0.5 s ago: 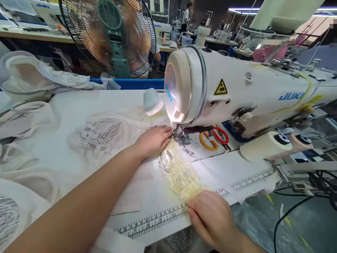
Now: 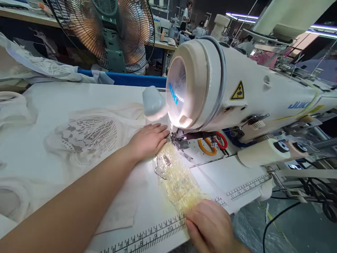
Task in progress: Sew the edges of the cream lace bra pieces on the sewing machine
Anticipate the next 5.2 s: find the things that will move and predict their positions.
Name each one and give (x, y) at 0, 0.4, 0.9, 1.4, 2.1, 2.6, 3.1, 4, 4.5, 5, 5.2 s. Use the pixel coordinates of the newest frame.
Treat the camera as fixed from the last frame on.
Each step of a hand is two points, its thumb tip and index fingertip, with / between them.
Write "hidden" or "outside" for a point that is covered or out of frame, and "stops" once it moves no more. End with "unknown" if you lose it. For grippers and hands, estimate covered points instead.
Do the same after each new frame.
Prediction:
cream lace bra piece: (11, 218) (11, 218) (11, 218) (11, 218) (11, 218) (11, 218) (11, 218) (11, 218) outside outside (9, 249)
left hand: (166, 139)/(168, 134) (163, 136)/(166, 131) (158, 133)/(159, 126) (159, 134)/(159, 130) (154, 131)/(157, 134) (153, 142)/(161, 144) (151, 151)/(156, 151) unknown
right hand: (192, 220)/(186, 221) (192, 220)/(186, 223) (190, 218)/(187, 223) (190, 218)/(188, 227) (190, 216)/(186, 222) (191, 217)/(187, 222) (191, 216)/(187, 221) (196, 229)/(192, 230) outside/(121, 236) (157, 200)/(152, 195) (165, 208)/(159, 210)

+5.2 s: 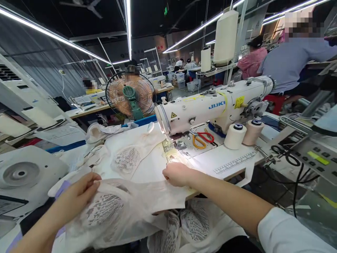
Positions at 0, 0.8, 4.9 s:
cream lace bra piece: (113, 207) (129, 170) (155, 153)
white elastic tape: (247, 176) (247, 176) (234, 177)
left hand: (102, 180)/(101, 181) (153, 170)/(156, 174) unknown
right hand: (173, 178)/(170, 179) (176, 185)/(173, 176) (278, 136)/(281, 133)

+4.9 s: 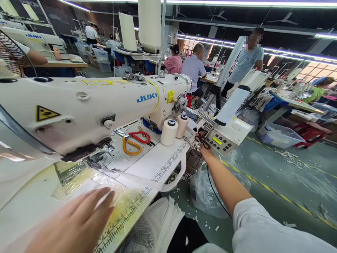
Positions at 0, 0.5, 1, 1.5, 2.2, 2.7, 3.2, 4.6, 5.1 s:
cream lace bra piece: (24, 211) (24, 211) (24, 211) outside outside outside outside outside outside
white elastic tape: (174, 181) (170, 159) (193, 140) stops
right hand: (197, 131)/(198, 128) (210, 130)/(208, 127) unknown

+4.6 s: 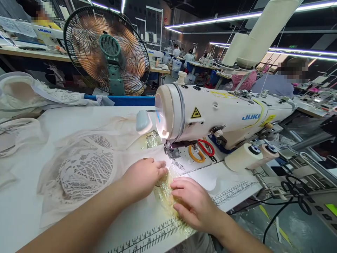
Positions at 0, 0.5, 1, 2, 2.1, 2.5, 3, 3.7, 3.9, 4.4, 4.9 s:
cream lace bra piece: (90, 172) (89, 169) (88, 169) (80, 170) (80, 167) (74, 173) (61, 231) (61, 204) (70, 209) (65, 208) (75, 206)
left hand: (150, 177)/(165, 174) (145, 173)/(165, 170) (147, 171)/(165, 170) (140, 173)/(152, 162) (137, 174)/(150, 161) (11, 227)/(55, 189) (33, 182)/(41, 173) (150, 147)/(149, 148) (152, 159)/(157, 157) (160, 178)/(161, 169) (163, 168)/(163, 159)
right hand: (177, 205)/(172, 198) (177, 205)/(171, 200) (177, 206)/(171, 200) (141, 212)/(140, 190) (139, 210)/(139, 187) (171, 199)/(162, 204) (197, 196)/(190, 202) (150, 209)/(152, 196) (155, 208)/(156, 195) (169, 213)/(167, 186) (173, 204)/(170, 182)

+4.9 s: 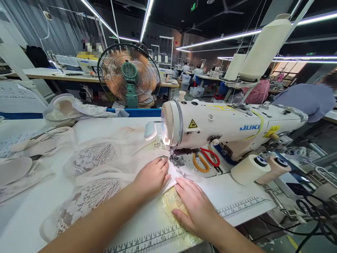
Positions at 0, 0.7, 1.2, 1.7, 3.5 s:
cream lace bra piece: (95, 197) (94, 200) (95, 198) (94, 197) (102, 179)
left hand: (168, 174)/(169, 166) (170, 177)/(172, 166) (171, 179)/(171, 168) (172, 179)/(172, 168) (165, 167)/(171, 166)

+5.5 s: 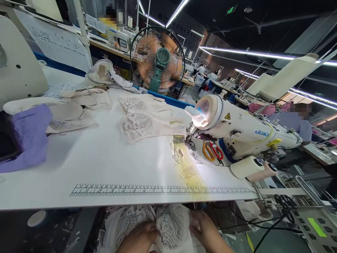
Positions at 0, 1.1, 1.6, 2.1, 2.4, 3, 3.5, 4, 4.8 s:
cream lace bra piece: (173, 226) (172, 233) (174, 230) (142, 152) (139, 125) (145, 128) (145, 129) (148, 127) (152, 126)
left hand: outside/(160, 237) outside/(159, 243) outside/(172, 216) (130, 131)/(129, 131) (162, 137)/(164, 136) (185, 155)/(184, 148) (187, 150)/(185, 147) (185, 149)/(185, 149) (179, 149)/(186, 152)
right hand: (195, 229)/(189, 218) (194, 222)/(195, 225) (217, 235)/(219, 242) (187, 160)/(181, 154) (184, 156)/(180, 158) (193, 175)/(189, 166) (191, 176)/(187, 166) (183, 169)/(183, 159) (197, 165)/(193, 166)

